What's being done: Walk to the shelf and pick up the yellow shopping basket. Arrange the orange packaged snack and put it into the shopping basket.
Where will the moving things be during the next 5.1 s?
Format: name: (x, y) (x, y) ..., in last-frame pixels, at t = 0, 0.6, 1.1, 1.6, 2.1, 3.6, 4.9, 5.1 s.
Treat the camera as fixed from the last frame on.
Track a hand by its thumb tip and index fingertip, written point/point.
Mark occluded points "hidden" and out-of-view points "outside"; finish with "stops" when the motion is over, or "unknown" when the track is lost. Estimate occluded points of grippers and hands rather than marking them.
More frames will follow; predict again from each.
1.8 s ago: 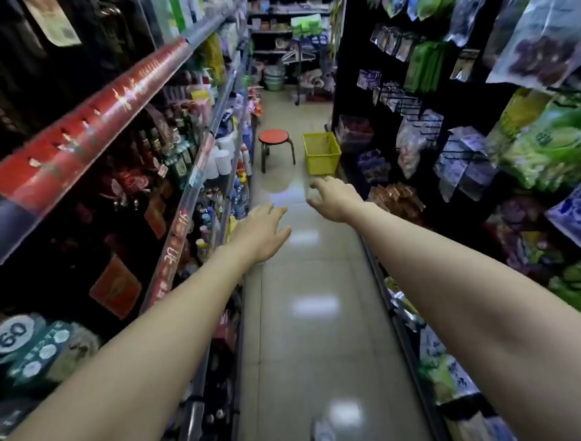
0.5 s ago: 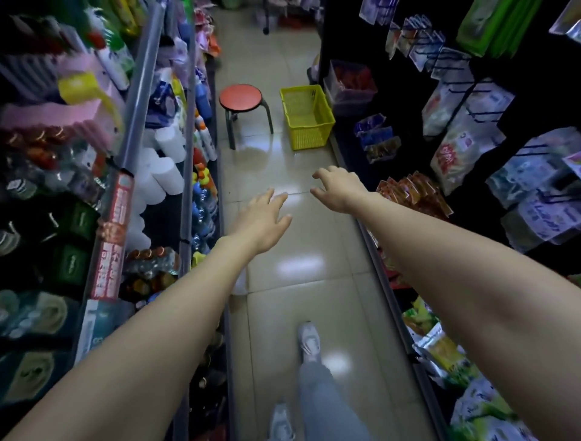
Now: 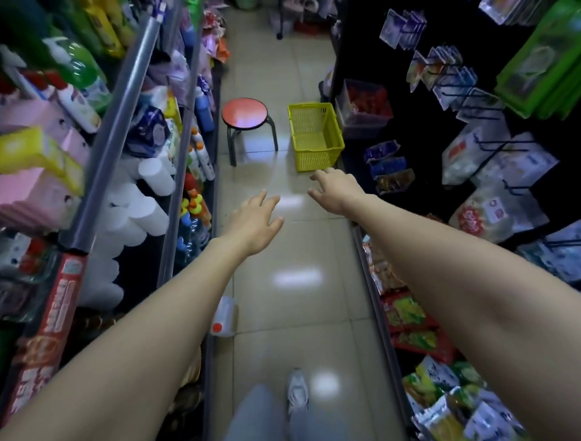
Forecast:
left hand: (282, 214)/(277, 189) (261, 117)/(261, 104) (265, 77)/(265, 68) (273, 41)/(274, 37) (288, 22)/(293, 19) (367, 102)/(377, 102) (378, 176)/(387, 176) (372, 179)/(380, 179)
right hand: (310, 187)/(314, 175) (284, 105)/(289, 101) (283, 70)/(288, 68) (290, 42)/(294, 42) (305, 26)/(310, 28) (376, 111)/(382, 114) (378, 185)/(381, 184) (378, 186)/(379, 187)

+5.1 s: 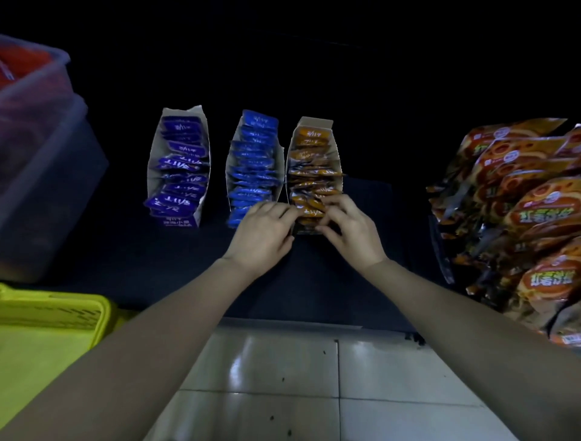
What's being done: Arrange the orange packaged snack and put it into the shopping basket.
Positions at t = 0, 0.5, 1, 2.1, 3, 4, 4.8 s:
small orange snack packet: (309, 216) (310, 213) (320, 211) (324, 231) (317, 232) (318, 210) (321, 205)
left hand: (289, 236)/(298, 211) (299, 217)/(300, 211) (311, 208)/(313, 210) (307, 234)/(318, 227) (301, 238)/(303, 234) (307, 210)/(302, 206) (306, 205)/(304, 196)
right hand: (318, 228)/(325, 226) (319, 223)/(322, 222) (330, 207)/(335, 203) (314, 242)/(321, 229) (325, 239)/(328, 232) (321, 228)/(322, 216) (316, 229)/(316, 209)

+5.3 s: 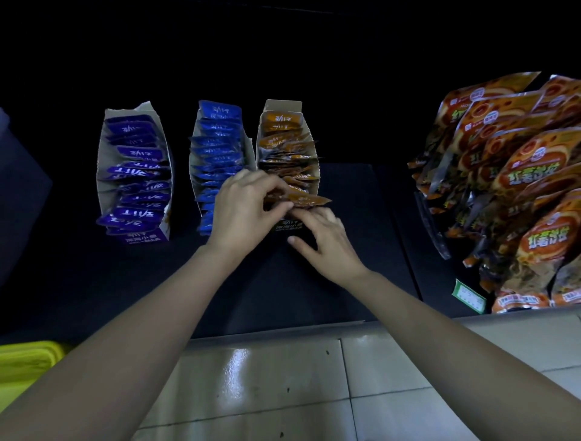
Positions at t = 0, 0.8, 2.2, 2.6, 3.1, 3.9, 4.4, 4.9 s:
small orange snack packet: (300, 200) (294, 224) (295, 230) stops
small orange snack packet: hidden hidden (293, 205) (306, 206) (308, 188) (301, 196) (326, 180) (297, 207)
left hand: (287, 202)/(283, 193) (288, 229)/(281, 220) (279, 224)/(268, 201) (285, 224)/(278, 204) (294, 215)/(293, 192) (295, 207)/(298, 178) (272, 239)/(279, 216) (266, 240)/(272, 223)
right hand: (290, 237)/(288, 210) (304, 227)/(308, 226) (312, 203)/(312, 202) (323, 204)/(323, 205) (321, 195)/(314, 189) (314, 203)/(310, 179) (332, 189)/(330, 176) (307, 211)/(302, 209)

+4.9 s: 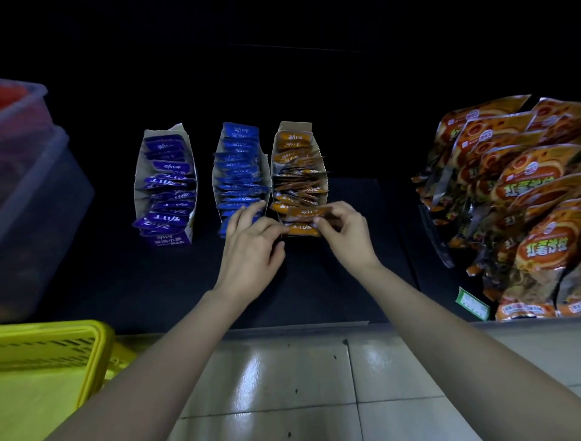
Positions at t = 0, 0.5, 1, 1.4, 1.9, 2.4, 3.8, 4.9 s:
small orange snack packet: hidden hidden hidden hidden (302, 206) (305, 205) (329, 208) (322, 199)
left hand: (279, 243)/(284, 228) (291, 240)/(295, 210) (281, 248)/(292, 221) (279, 244)/(291, 218) (278, 246)/(290, 221) (291, 219)/(288, 198) (295, 232)/(298, 210) (309, 218)/(318, 201)
right hand: (316, 218)/(311, 216) (310, 224)/(306, 217) (318, 217)/(312, 216) (307, 214)/(309, 209) (316, 199)/(322, 200) (308, 222)/(305, 194) (353, 204)/(350, 206) (332, 197)/(340, 184)

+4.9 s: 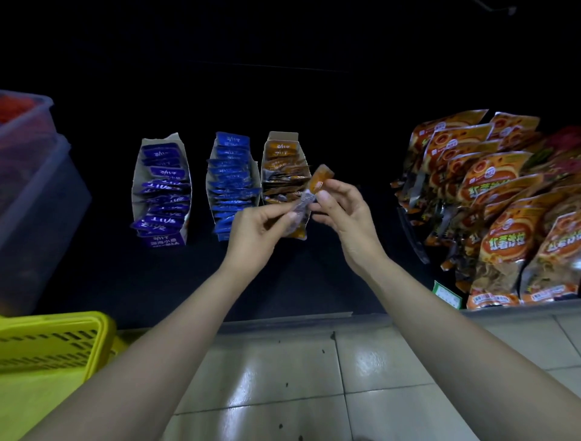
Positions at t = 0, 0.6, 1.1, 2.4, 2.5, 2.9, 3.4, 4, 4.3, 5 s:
small orange snack packet: (307, 198) (314, 189) (310, 195) (289, 213) (290, 214) (286, 207) stops
left hand: (295, 215)/(303, 200) (271, 239)/(274, 230) (264, 227)/(263, 215) (282, 219)/(281, 219) (283, 220)/(280, 221) (274, 224)/(271, 204) (274, 210)/(273, 199) (269, 219)/(277, 194) stops
right hand: (316, 196)/(323, 185) (328, 196)/(329, 187) (324, 202)/(324, 194) (304, 218)/(297, 221) (303, 214)/(297, 217) (299, 222)/(297, 195) (287, 216)/(284, 202) (298, 206)/(299, 196) (298, 219)/(296, 200) (308, 221)/(296, 213)

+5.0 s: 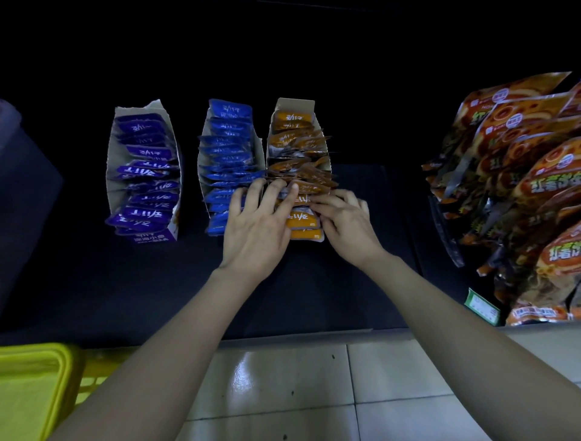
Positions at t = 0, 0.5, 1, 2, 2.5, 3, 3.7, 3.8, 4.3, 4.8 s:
small orange snack packet: (306, 200) (304, 202) (306, 203) (303, 202) (302, 206) (305, 206) (301, 207) (300, 207) (324, 201) (332, 190)
left hand: (280, 219)/(285, 185) (280, 217)/(286, 181) (278, 218)/(286, 182) (283, 216)/(283, 181) (280, 219)/(282, 182) (281, 221)/(283, 189) (281, 220)/(279, 193) (280, 218)/(280, 193) (289, 218)/(289, 194) (314, 215)/(313, 190)
right hand: (322, 214)/(309, 204) (319, 207)/(317, 200) (327, 210)/(325, 206) (318, 203)/(316, 201) (322, 211)/(317, 203) (320, 215)/(321, 208) (320, 213)/(316, 207) (320, 213)/(316, 205) (344, 203)/(351, 200) (356, 178)/(346, 185)

